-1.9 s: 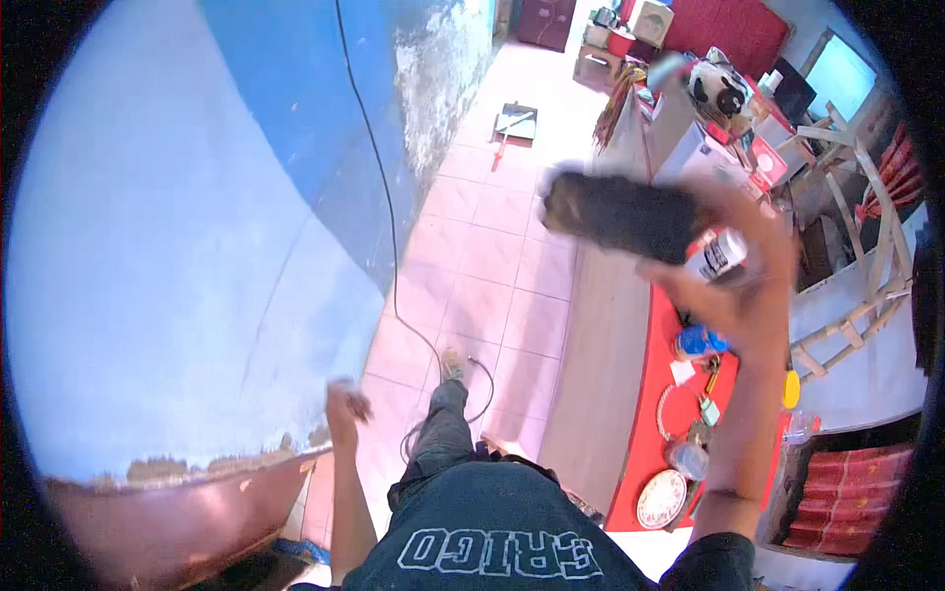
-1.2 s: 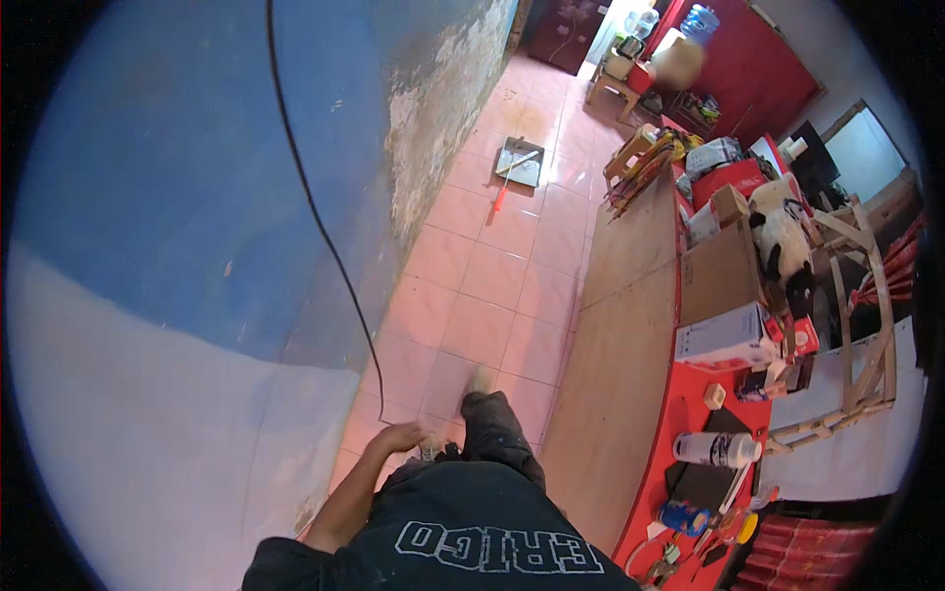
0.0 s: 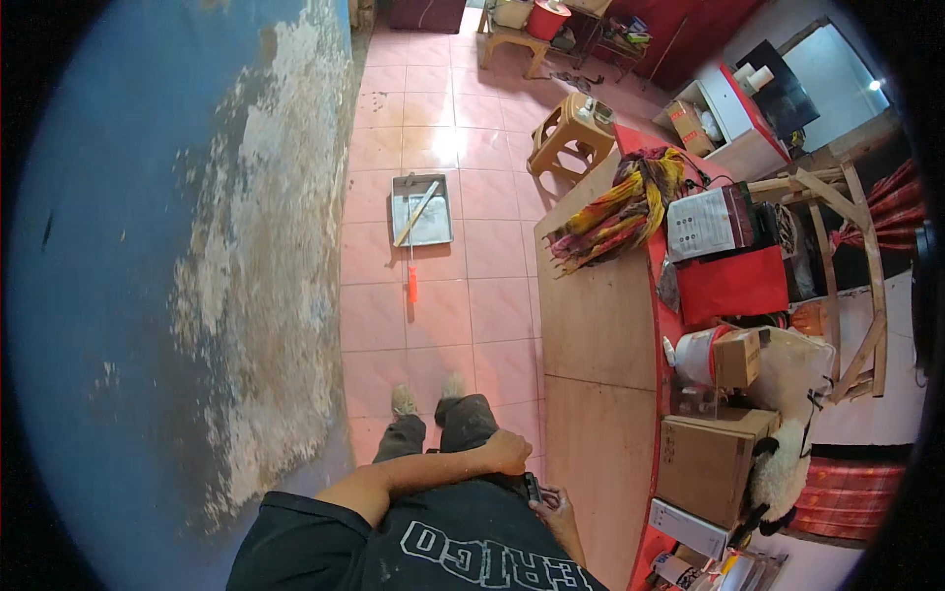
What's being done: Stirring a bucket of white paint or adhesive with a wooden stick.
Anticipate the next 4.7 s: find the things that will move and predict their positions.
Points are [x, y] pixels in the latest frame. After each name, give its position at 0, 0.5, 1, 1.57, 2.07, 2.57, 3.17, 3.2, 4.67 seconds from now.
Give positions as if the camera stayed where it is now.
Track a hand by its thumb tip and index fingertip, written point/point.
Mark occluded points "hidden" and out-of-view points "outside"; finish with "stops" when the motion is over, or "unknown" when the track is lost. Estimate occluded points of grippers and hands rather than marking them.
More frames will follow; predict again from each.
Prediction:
black phone: [533, 488] [557, 404] [573, 382] hidden hidden hidden hidden hidden hidden
paint roller with orange handle: [411, 247] [411, 247] [411, 247] [411, 247] [411, 247] [407, 242] [390, 218] [389, 219] [401, 231]
wooden stirring stick: [416, 214] [416, 214] [416, 214] [416, 214] [416, 214] [416, 214] [412, 212] [412, 213] [436, 234]
left hand: [517, 466]/[518, 454] [530, 382]/[531, 370] [550, 363]/[548, 353] [534, 345]/[535, 343] [431, 297]/[428, 304] [414, 292]/[401, 295] [388, 281]/[379, 281] [385, 283]/[376, 282] [382, 289]/[371, 278]
right hand: [531, 501]/[541, 490] [551, 410]/[547, 398] [556, 379]/[560, 378] [523, 356]/[528, 354] [518, 354]/[515, 357] [420, 257]/[419, 262] [397, 240]/[394, 249] [396, 239]/[392, 248] [450, 264]/[453, 274]

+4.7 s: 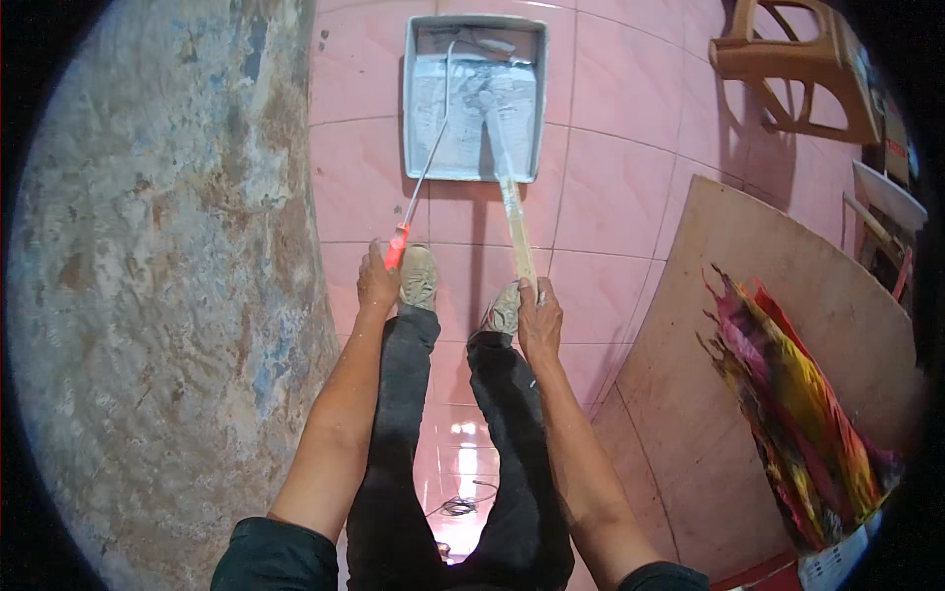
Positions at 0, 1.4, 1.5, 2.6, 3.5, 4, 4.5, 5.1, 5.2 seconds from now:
wooden stirring stick: [511, 199] [481, 568] [473, 569] [454, 564] outside [539, 584] [572, 581] [606, 573] [604, 574]
left hand: [394, 267]/[375, 243] [534, 464]/[547, 452] [532, 465]/[545, 452] [518, 538]/[521, 529] [516, 566]/[514, 560] [550, 586]/[553, 583] [589, 576]/[590, 575] [629, 577]/[628, 576] [632, 579]/[632, 578]
right hand: [528, 283]/[531, 290] [454, 564]/[451, 556] [448, 566]/[446, 557] [440, 569]/[441, 563] outside/[484, 588] [522, 586]/[520, 583] [556, 585]/[553, 583] [593, 586]/[590, 582] [595, 587]/[592, 584]

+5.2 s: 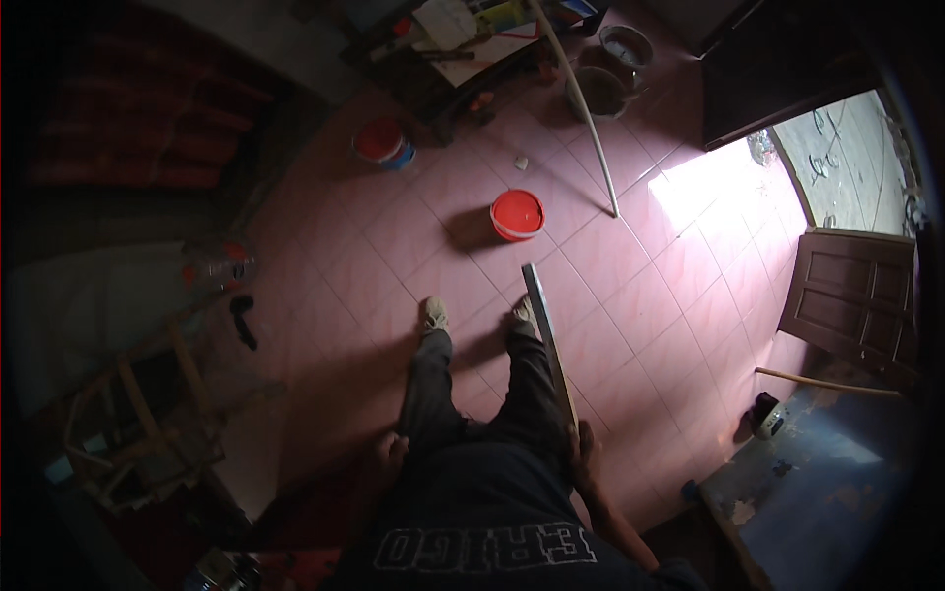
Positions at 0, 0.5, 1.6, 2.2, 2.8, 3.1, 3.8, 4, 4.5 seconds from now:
wooden stirring stick: [551, 350] [517, 326] [568, 246] [557, 259] [513, 251] [514, 228] [516, 212] [525, 194] [520, 221]
red bucket lid: [517, 213] [517, 213] [515, 213] [511, 190] [479, 156] [476, 167] stops
left hand: [406, 439]/[402, 450] [356, 383]/[346, 383] [529, 195]/[530, 190] [496, 174]/[497, 169] [479, 171]/[480, 166] [480, 176]/[482, 172] [452, 104]/[451, 89] [454, 104]/[454, 89] [447, 104]/[443, 84]
right hand: [570, 427]/[572, 427] [505, 404]/[509, 408] [547, 291]/[547, 294] [537, 298]/[538, 302] [516, 284]/[523, 289] [521, 229]/[528, 243] [534, 193]/[527, 203] [538, 177]/[532, 189] [534, 206]/[528, 212]

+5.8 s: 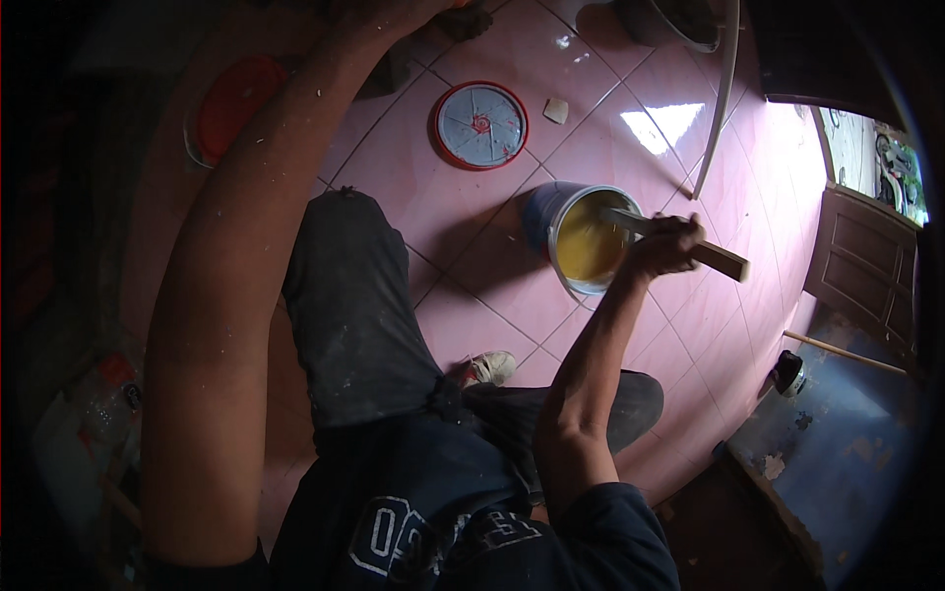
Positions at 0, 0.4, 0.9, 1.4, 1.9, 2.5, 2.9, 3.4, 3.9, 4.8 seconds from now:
wooden stirring stick: [672, 239] [667, 244] [661, 237] [667, 234] [655, 242] [652, 251] [657, 253] [654, 246] [661, 252] [637, 253]
right hand: [695, 221]/[680, 218] [684, 216]/[669, 224] [683, 210]/[669, 218] [683, 208]/[666, 219] [672, 221]/[656, 229] [673, 223]/[658, 237] [675, 224]/[662, 236] [672, 219]/[655, 230] [681, 223]/[665, 235] [655, 223]/[641, 240]

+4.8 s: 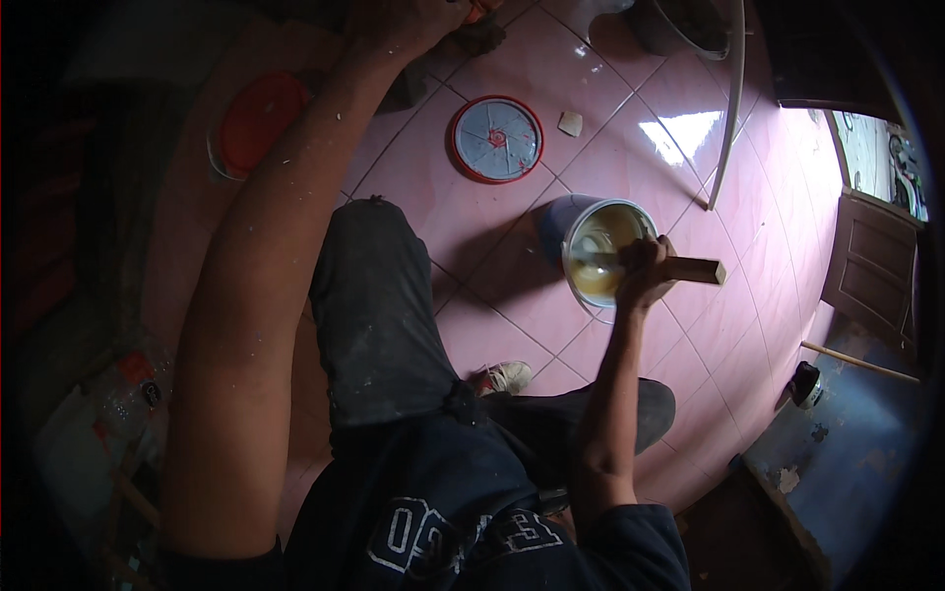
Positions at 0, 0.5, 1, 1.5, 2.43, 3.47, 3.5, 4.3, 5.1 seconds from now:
wooden stirring stick: [651, 264] [684, 255] [653, 264] [699, 261] [660, 270] [688, 255] [682, 258] [667, 300] [680, 281]
right hand: [669, 234]/[656, 251] [692, 228]/[671, 243] [669, 235]/[656, 250] [708, 234]/[690, 247] [669, 243]/[654, 255] [712, 242]/[702, 257] [700, 242]/[688, 255] [694, 279]/[676, 292] [695, 255]/[679, 261]

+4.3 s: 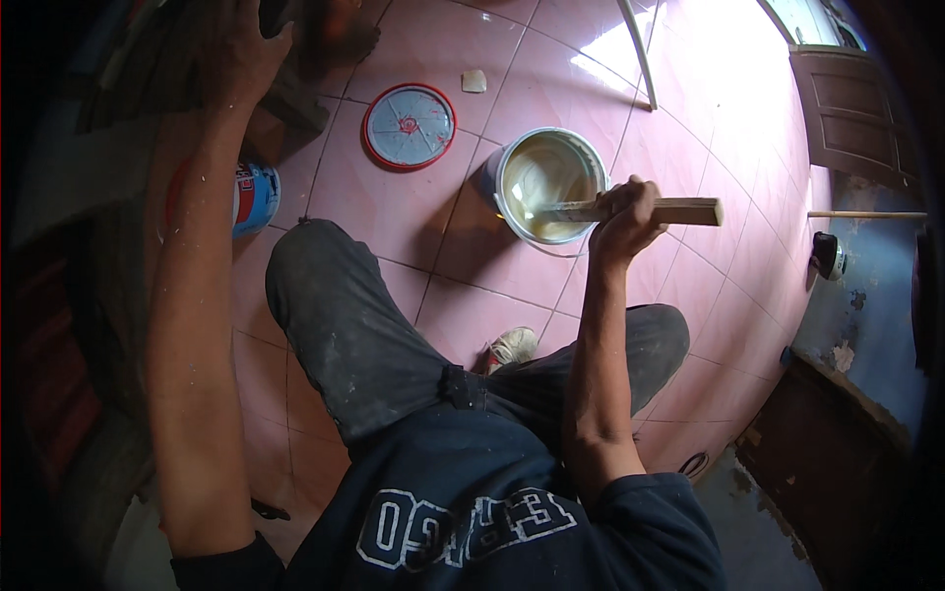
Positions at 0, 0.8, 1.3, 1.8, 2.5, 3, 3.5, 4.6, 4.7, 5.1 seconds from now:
wooden stirring stick: [626, 211] [634, 186] [633, 184] [626, 200] [626, 187] [641, 182] [634, 186] [647, 194] [635, 202] [634, 194]
right hand: [647, 179]/[632, 199] [639, 153]/[625, 167] [634, 149]/[623, 172] [631, 165]/[619, 175] [648, 155]/[630, 170] [681, 161]/[663, 167] [668, 156]/[651, 159] [679, 171]/[660, 188] [663, 173]/[645, 187] [666, 164]/[652, 185]

